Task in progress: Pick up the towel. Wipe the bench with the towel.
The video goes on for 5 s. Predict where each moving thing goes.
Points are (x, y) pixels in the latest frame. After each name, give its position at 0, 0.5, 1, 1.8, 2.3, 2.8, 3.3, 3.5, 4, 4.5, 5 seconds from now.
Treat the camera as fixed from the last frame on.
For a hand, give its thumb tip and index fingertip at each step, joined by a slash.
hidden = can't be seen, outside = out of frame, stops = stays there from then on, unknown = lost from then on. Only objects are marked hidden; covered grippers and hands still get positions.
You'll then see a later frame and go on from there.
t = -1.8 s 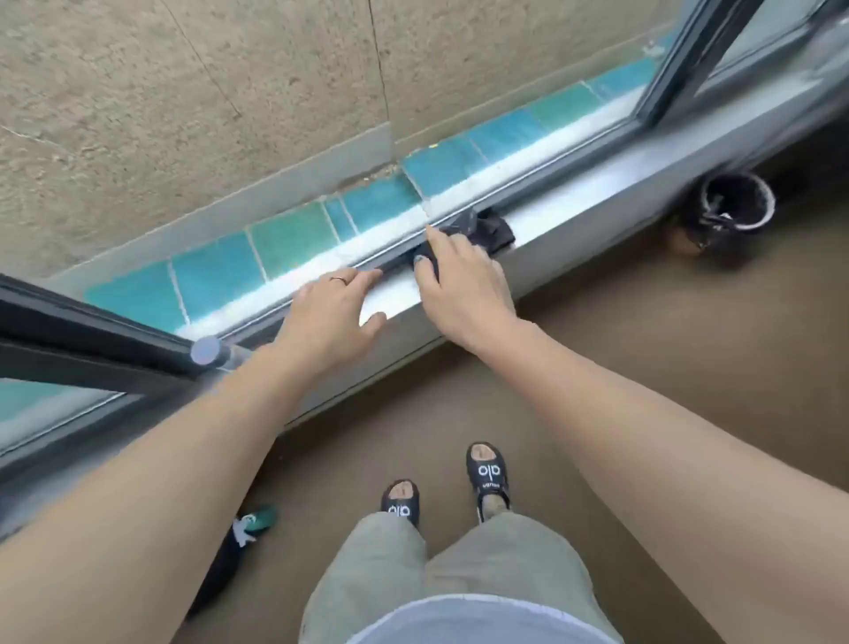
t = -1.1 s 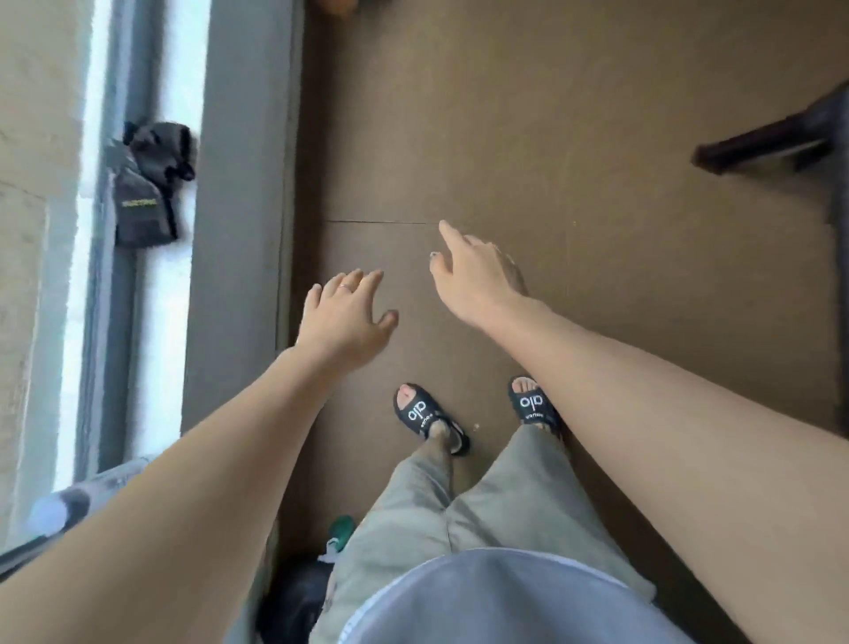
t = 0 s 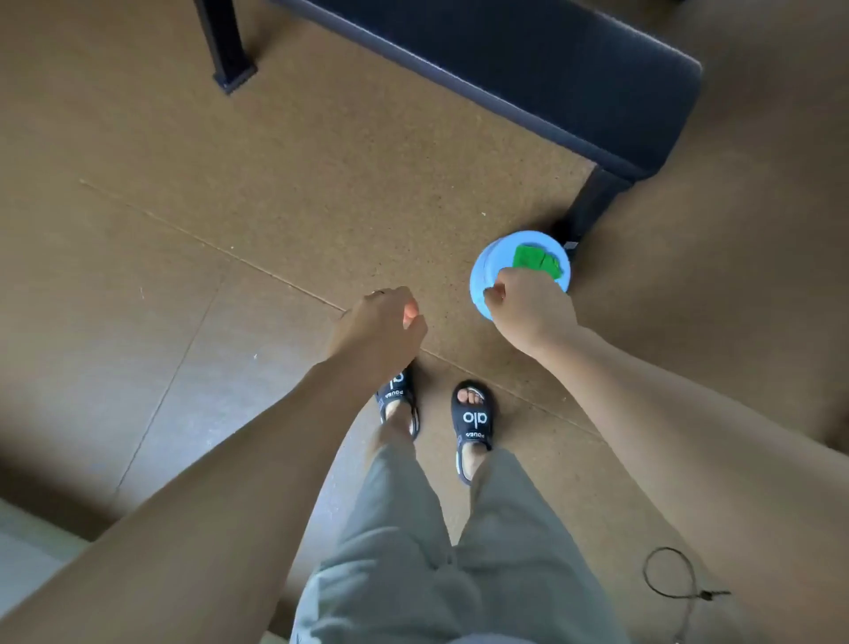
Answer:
green towel: (536, 263) (536, 263) (531, 269) (660, 124) (618, 93) (608, 111) (602, 106) (623, 87) (636, 88) (652, 109) (655, 130)
left hand: (415, 317)/(417, 319) (489, 273)/(488, 239) (506, 263)/(508, 220) (582, 155)/(586, 102) (558, 94)/(553, 85) (554, 95)/(552, 83) stops
right hand: (496, 288)/(504, 306) (516, 276)/(530, 248) (505, 270)/(515, 249) (675, 120)/(697, 108) (600, 104)/(606, 89) (592, 114)/(597, 107) (586, 98)/(598, 80) (604, 77)/(620, 58) (617, 79)/(631, 60) (634, 99)/(650, 81) (639, 120)/(657, 106)

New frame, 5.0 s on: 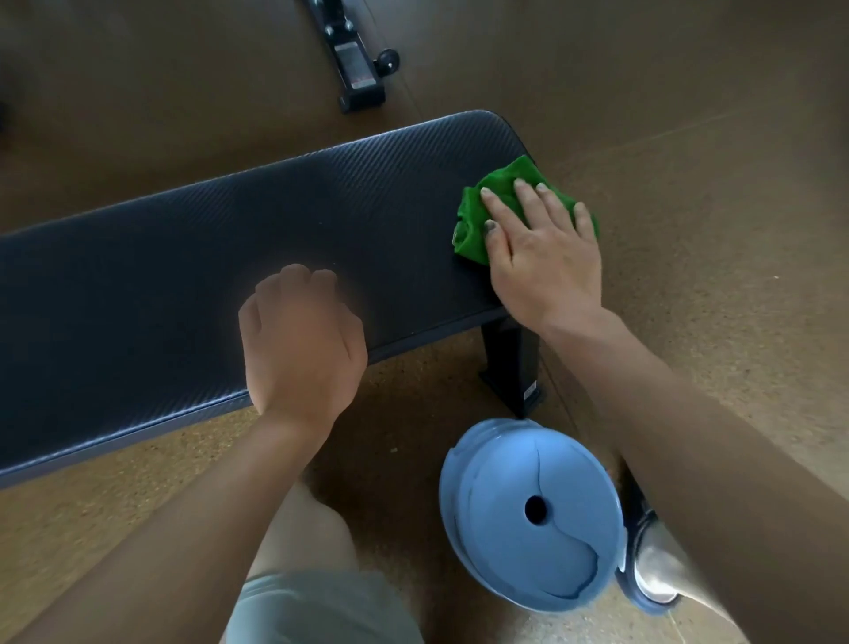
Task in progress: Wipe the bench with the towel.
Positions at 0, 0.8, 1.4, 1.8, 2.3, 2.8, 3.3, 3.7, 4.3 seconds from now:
green towel: (521, 215) (438, 281) (415, 269) (372, 230) (465, 129) (467, 129) (458, 154) (434, 222) (425, 249)
left hand: (332, 305)/(316, 287) (332, 309)/(316, 291) (332, 306)/(319, 293) (333, 307)/(316, 295) (330, 305)/(315, 296) (331, 304)/(314, 296) (332, 306)/(314, 296) (335, 299)/(319, 289) (188, 320)/(170, 284)
right hand: (496, 226)/(494, 189) (398, 304)/(397, 260) (381, 296)/(369, 254) (340, 243)/(327, 207) (454, 125)/(450, 103) (458, 128)/(455, 105) (429, 163)/(426, 133) (407, 235)/(393, 198) (392, 259)/(391, 217)

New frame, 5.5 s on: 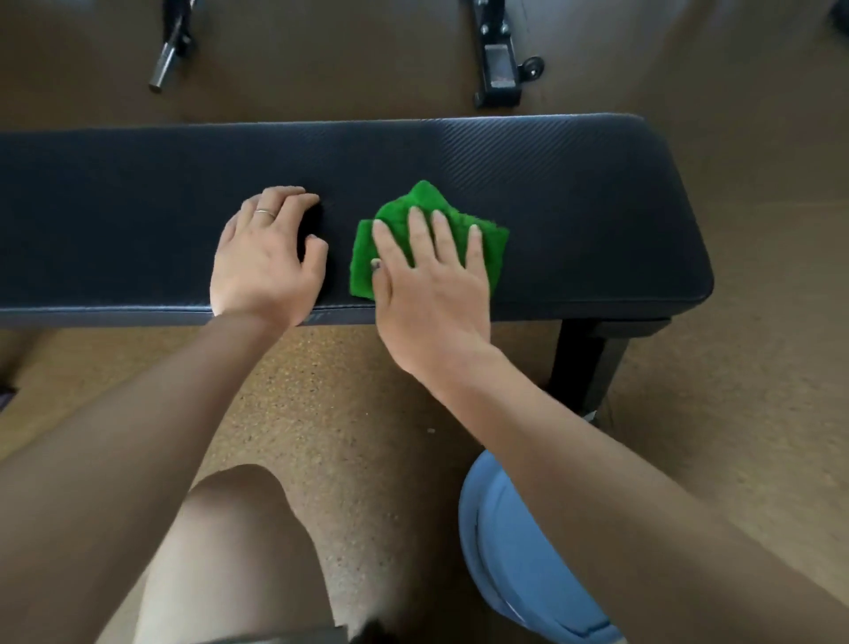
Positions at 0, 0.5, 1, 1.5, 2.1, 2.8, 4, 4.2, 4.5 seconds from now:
green towel: (424, 246) (395, 259) (272, 247) (299, 229) (253, 202) (253, 140) (289, 205) (311, 182) (223, 256)
left hand: (309, 233)/(308, 199) (296, 221)/(308, 193) (178, 229)/(188, 204) (171, 228)/(185, 202) (165, 228)/(185, 205) (166, 231)/(181, 214) (165, 228)/(182, 212) (160, 218)/(181, 207) outside/(22, 206)
right hand: (384, 260)/(386, 217) (350, 269)/(361, 228) (227, 243)/(261, 206) (256, 232)/(278, 192) (216, 209)/(221, 174) (221, 139)/(224, 119) (260, 213)/(266, 176) (265, 186)/(285, 154) (192, 271)/(203, 228)

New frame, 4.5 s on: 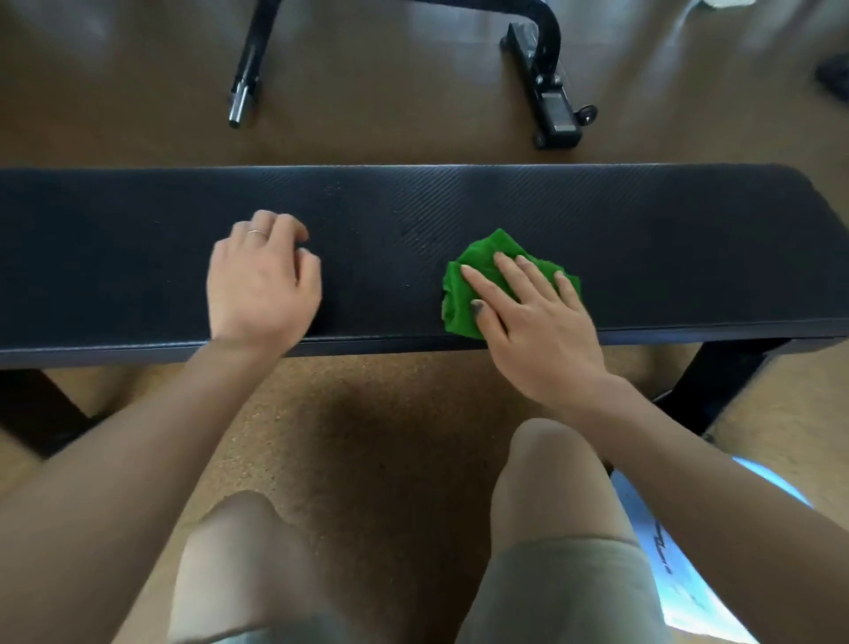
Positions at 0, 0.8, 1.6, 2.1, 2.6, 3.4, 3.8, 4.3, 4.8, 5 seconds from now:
green towel: (505, 287) (403, 278) (328, 301) (338, 223) (330, 205) (408, 177) (422, 182) (348, 260) (334, 283) (338, 238)
left hand: (298, 247)/(295, 243) (232, 270)/(230, 260) (224, 274)/(232, 260) (227, 275)/(232, 260) stops
right hand: (482, 302)/(472, 262) (359, 288)/(366, 251) (314, 341)/(299, 293) (303, 234)/(300, 203) (299, 214)/(294, 187) (372, 170)/(383, 152) (396, 187)/(400, 161) (323, 274)/(318, 237) (301, 304)/(300, 263) (306, 247)/(306, 214)

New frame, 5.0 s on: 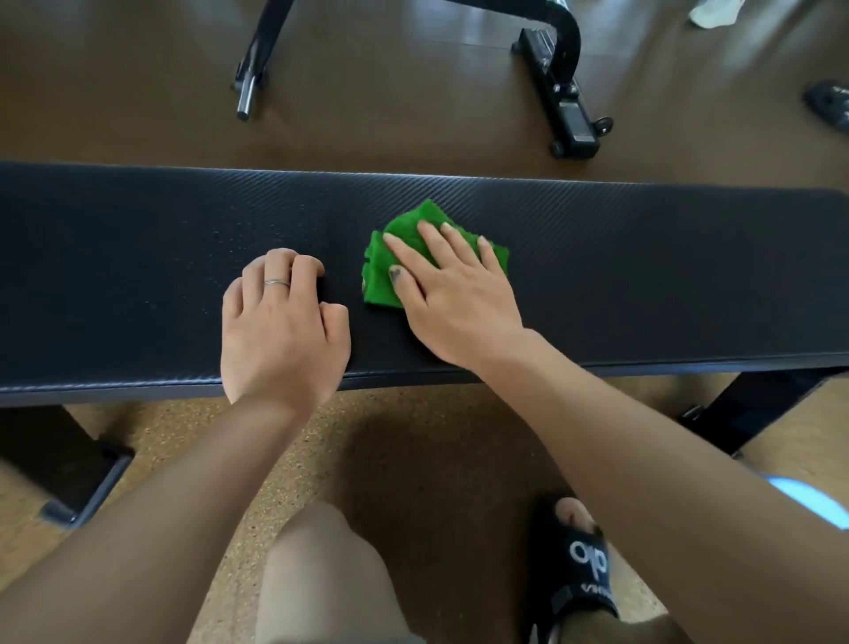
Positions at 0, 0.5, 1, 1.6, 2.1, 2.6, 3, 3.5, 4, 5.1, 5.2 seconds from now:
green towel: (430, 259) (396, 251) (329, 266) (268, 309) (252, 338) (192, 336) (149, 331) (183, 334) (190, 332) (118, 210) (157, 187)
left hand: (321, 299)/(313, 280) (294, 287)/(296, 275) (152, 294)/(160, 288) (142, 291)/(162, 292) outside/(9, 292) outside/(15, 290) outside/(11, 295) outside/(10, 289) outside/(12, 289) stops
right hand: (399, 269)/(391, 230) (366, 262)/(349, 226) (303, 289)/(276, 259) (235, 342)/(218, 305) (220, 376)/(206, 329) (167, 385)/(141, 333) (117, 390)/(100, 331) (166, 393)/(127, 336) (169, 379)/(134, 333) (70, 223)/(57, 197) (122, 193)/(115, 169)

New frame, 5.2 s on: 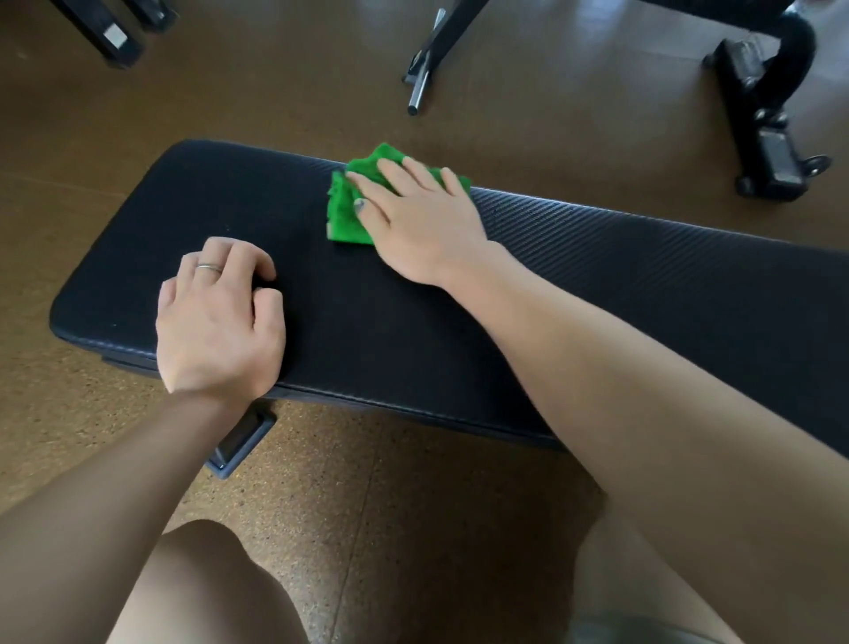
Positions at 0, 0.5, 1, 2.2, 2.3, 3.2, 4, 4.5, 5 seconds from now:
green towel: (393, 195) (377, 196) (411, 200) (290, 221) (284, 219) (205, 293) (197, 243) (176, 177) (314, 167)
left hand: (260, 286)/(268, 279) (264, 285)/(271, 279) (263, 285)/(272, 282) (108, 260)/(105, 220) (109, 263)/(105, 220) (89, 267)/(100, 220) (72, 257)/(95, 217) (85, 256)/(101, 223) (81, 259)/(99, 219)
right hand: (368, 199)/(358, 172) (339, 209)/(331, 177) (369, 207)/(370, 170) (252, 235)/(248, 199) (241, 232)/(241, 193) (167, 318)/(166, 274) (164, 274)/(157, 235) (141, 185)/(137, 167) (279, 153)/(289, 131)

